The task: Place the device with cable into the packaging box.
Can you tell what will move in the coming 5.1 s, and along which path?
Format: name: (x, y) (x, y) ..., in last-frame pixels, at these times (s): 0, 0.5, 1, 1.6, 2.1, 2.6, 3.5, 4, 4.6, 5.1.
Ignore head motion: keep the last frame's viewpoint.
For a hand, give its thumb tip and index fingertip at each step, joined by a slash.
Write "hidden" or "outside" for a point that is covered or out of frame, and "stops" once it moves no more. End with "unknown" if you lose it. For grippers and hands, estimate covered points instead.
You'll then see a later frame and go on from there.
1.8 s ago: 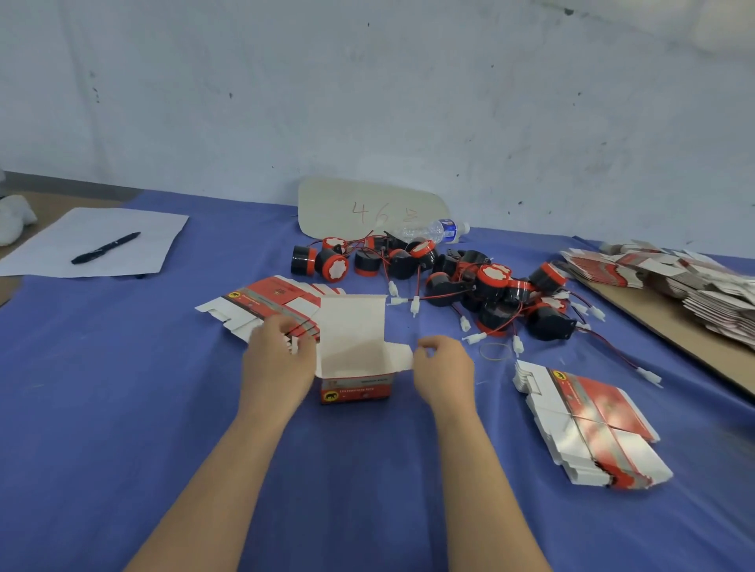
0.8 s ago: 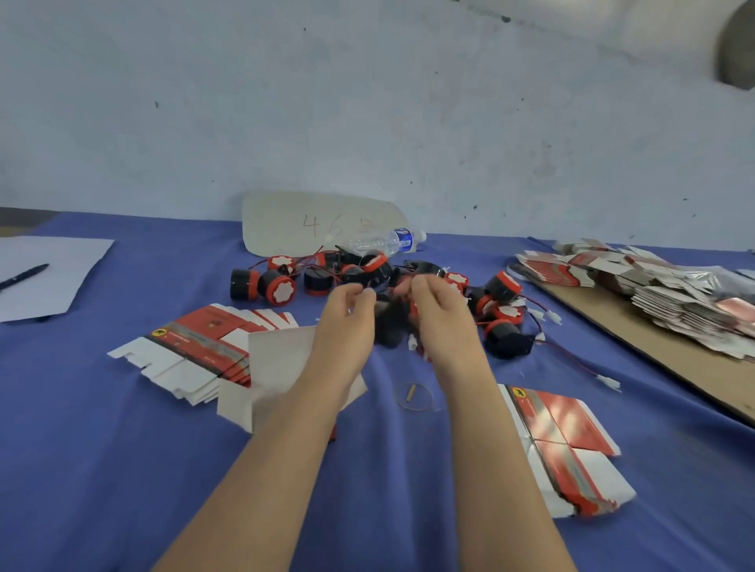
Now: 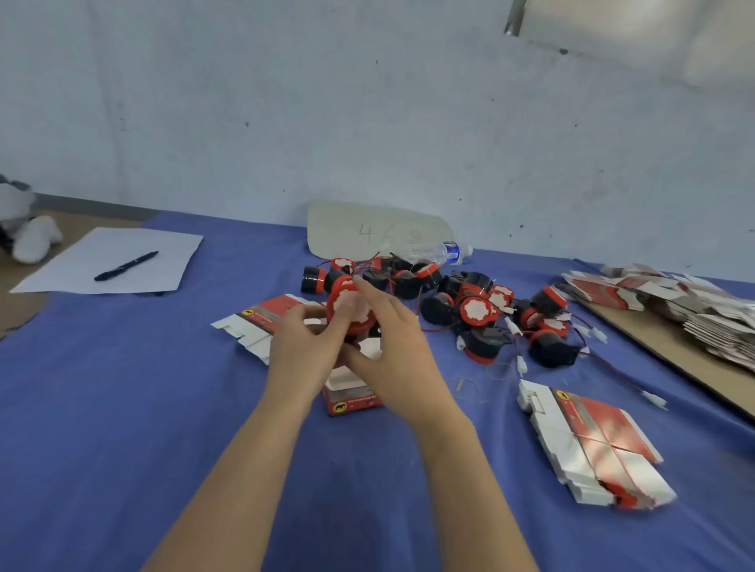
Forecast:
red and white packaging box: (352, 392) (338, 393) (341, 389) (356, 392) (355, 390) (357, 390) (358, 389) (353, 378) (354, 378) (365, 381)
red and black device with cable: (350, 307) (345, 360) (334, 371) (336, 371) (337, 372) (337, 372) (336, 373) (339, 372) (367, 376) (367, 376)
left hand: (348, 289)/(340, 306) (315, 353)/(317, 341) (340, 357)/(315, 343) (348, 363)/(327, 347) (347, 363)/(328, 345) (347, 362)/(324, 342) (347, 363)/(310, 339) (350, 363)/(325, 339) (347, 368)/(319, 330) (350, 366)/(333, 330)
right hand: (336, 339)/(353, 274) (327, 364)/(345, 329) (355, 356)/(350, 368) (371, 357)/(360, 349) (363, 345)/(365, 336) (381, 339)/(385, 337) (378, 352)/(383, 376) (371, 363)/(378, 392) (384, 359)/(381, 374) (395, 351)/(396, 333)

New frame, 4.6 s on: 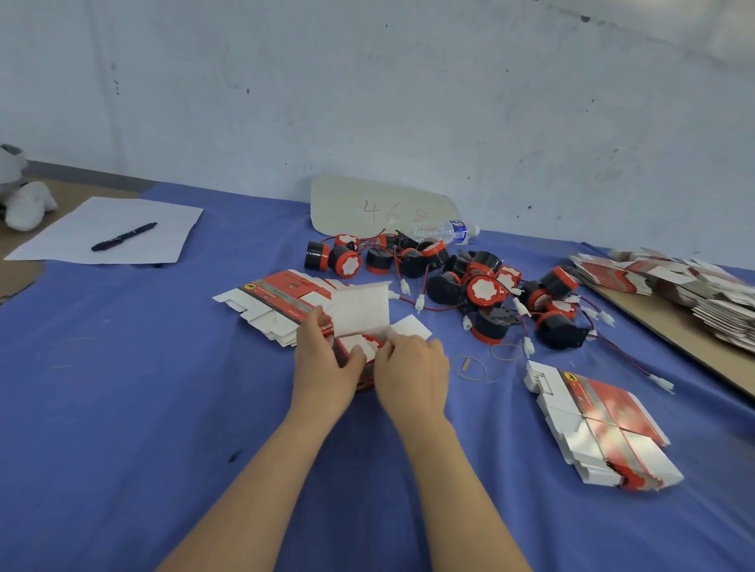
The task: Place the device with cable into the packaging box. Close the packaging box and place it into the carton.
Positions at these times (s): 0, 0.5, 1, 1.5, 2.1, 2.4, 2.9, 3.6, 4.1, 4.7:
red and white packaging box: (363, 354) (375, 357) (371, 358) (372, 357) (381, 361) stops
left hand: (355, 345)/(326, 305) (358, 343)/(342, 306) (358, 341)/(337, 301) (359, 344)/(342, 305) (371, 349)/(359, 306) (369, 350)/(358, 308) (358, 344)/(347, 306) (375, 348)/(374, 323) (376, 349)/(381, 332) (368, 350)/(381, 330)
right hand: (394, 337)/(390, 351) (405, 328)/(406, 310) (384, 331)/(384, 324) (387, 330)/(387, 329) (403, 335)/(402, 328) (398, 336)/(403, 329) (397, 358)/(397, 345) (393, 335)/(396, 310) (393, 345)/(389, 329) (389, 333)/(388, 323)

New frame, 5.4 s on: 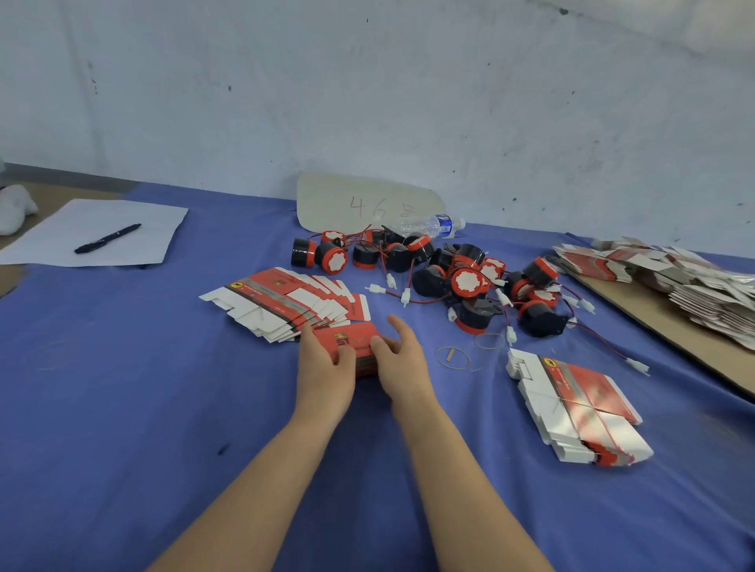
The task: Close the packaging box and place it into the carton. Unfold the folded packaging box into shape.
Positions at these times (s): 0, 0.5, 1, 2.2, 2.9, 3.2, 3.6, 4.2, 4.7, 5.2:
red and white packaging box: (354, 348) (627, 256) hidden hidden hidden hidden hidden hidden hidden hidden
red and white packaging box: (579, 403) (579, 403) (579, 403) (645, 355) (347, 301) (321, 308) (319, 308) (338, 320) (344, 331) (342, 332)
left hand: (340, 342)/(318, 311) (593, 242)/(553, 197) outside (579, 309)/(555, 288) (314, 286)/(314, 269) (295, 284)/(244, 260) (293, 291)/(268, 278) (301, 293)/(334, 279) (322, 331)/(321, 277) (316, 325)/(332, 285)
right hand: (374, 336)/(376, 317) (671, 265)/(689, 244) unknown

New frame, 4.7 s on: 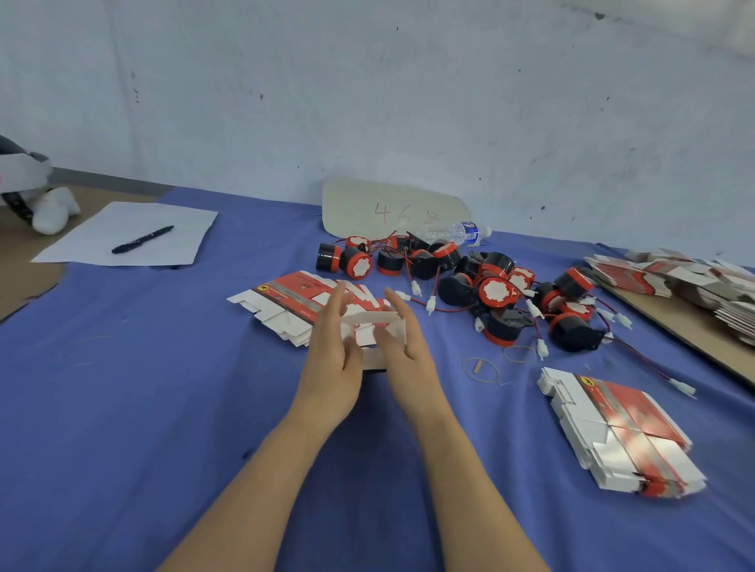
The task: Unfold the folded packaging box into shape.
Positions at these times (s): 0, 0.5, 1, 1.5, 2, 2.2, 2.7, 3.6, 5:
red and white packaging box: (369, 339) (367, 340) (364, 342) (369, 354) (385, 342) (373, 343) (372, 337) (371, 368) (399, 386)
left hand: (347, 337)/(347, 282) (341, 331)/(358, 291) (327, 315)/(357, 296) (326, 303)/(323, 291) (357, 303)/(369, 301) (340, 303)/(359, 313) (361, 321)/(336, 281) (359, 333)/(356, 318) (402, 340)/(400, 330)
right hand: (375, 329)/(376, 289) (381, 341)/(360, 308) (364, 344)/(363, 305) (387, 314)/(380, 316) (419, 295)/(393, 321) (394, 305)/(382, 330) (386, 328)/(388, 300) (368, 348)/(370, 328) (382, 358)/(378, 366)

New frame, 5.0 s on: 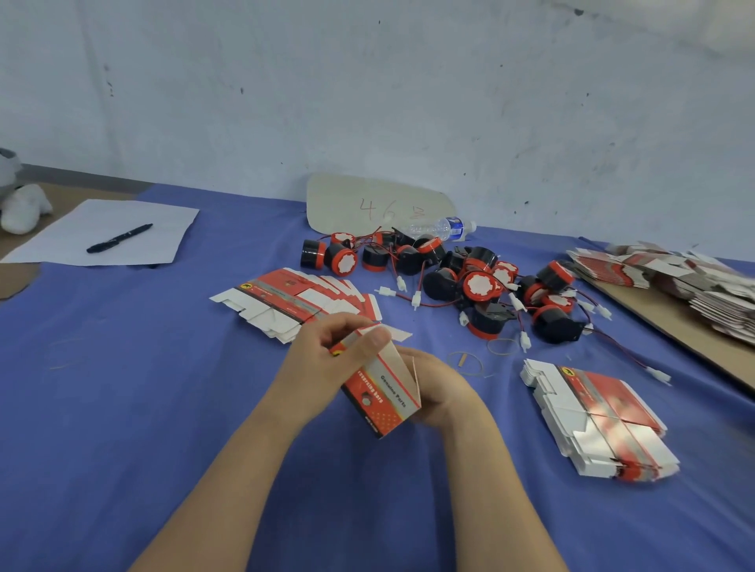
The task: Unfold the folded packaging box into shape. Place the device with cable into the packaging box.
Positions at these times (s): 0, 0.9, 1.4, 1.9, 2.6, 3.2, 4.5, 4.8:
red and white packaging box: (380, 380) (362, 357) (360, 364) (355, 332) (355, 332) (355, 332) (330, 349) (334, 355)
red and black device with cable: (478, 287) (478, 287) (478, 287) (480, 279) (479, 241) (376, 281) (351, 323) (346, 334)
left hand: (383, 334)/(382, 325) (316, 321)/(305, 294) (304, 343)/(316, 348) (450, 229)/(449, 218) (411, 242)/(418, 231) (340, 271)/(366, 276) (371, 368)/(304, 288) (361, 364)/(293, 285)
right hand: (366, 353)/(362, 361) (422, 334)/(419, 330) (407, 348)/(393, 343) (460, 300)/(482, 288) (462, 248)/(494, 241) (388, 287)/(374, 275) (337, 342)/(352, 306) (340, 337)/(358, 324)

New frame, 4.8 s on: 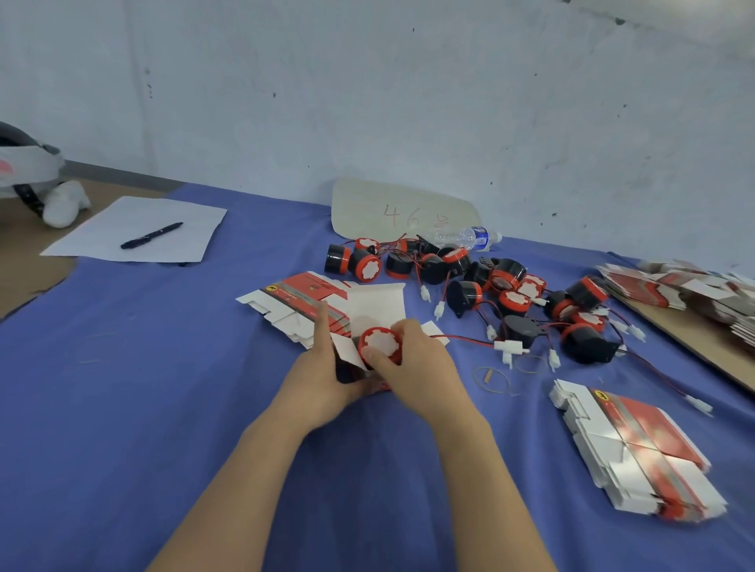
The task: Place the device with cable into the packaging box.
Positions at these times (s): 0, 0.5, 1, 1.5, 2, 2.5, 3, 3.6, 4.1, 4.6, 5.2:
red and white packaging box: (360, 366) (379, 373) (391, 375) (391, 376) (392, 378) (391, 378) (389, 377) (393, 374) (387, 371) (384, 370) (391, 372)
left hand: (387, 376)/(321, 292) (378, 343)/(365, 332) (381, 345)/(357, 330) (383, 348)/(355, 325) (384, 347)/(355, 327) (382, 349)/(355, 325) (382, 348)/(356, 330) (382, 321)/(384, 319) (365, 343)/(353, 323) (366, 342)/(348, 317) (374, 347)/(356, 318)
right hand: (366, 348)/(385, 335) (405, 351)/(383, 348) (422, 362)/(428, 356) (391, 325)/(390, 336) (407, 314)/(428, 295) (423, 332)/(425, 337) (410, 340)/(401, 355) (407, 353)/(401, 369) (402, 341)/(442, 301) (375, 345)/(386, 340) (401, 337)/(414, 338)

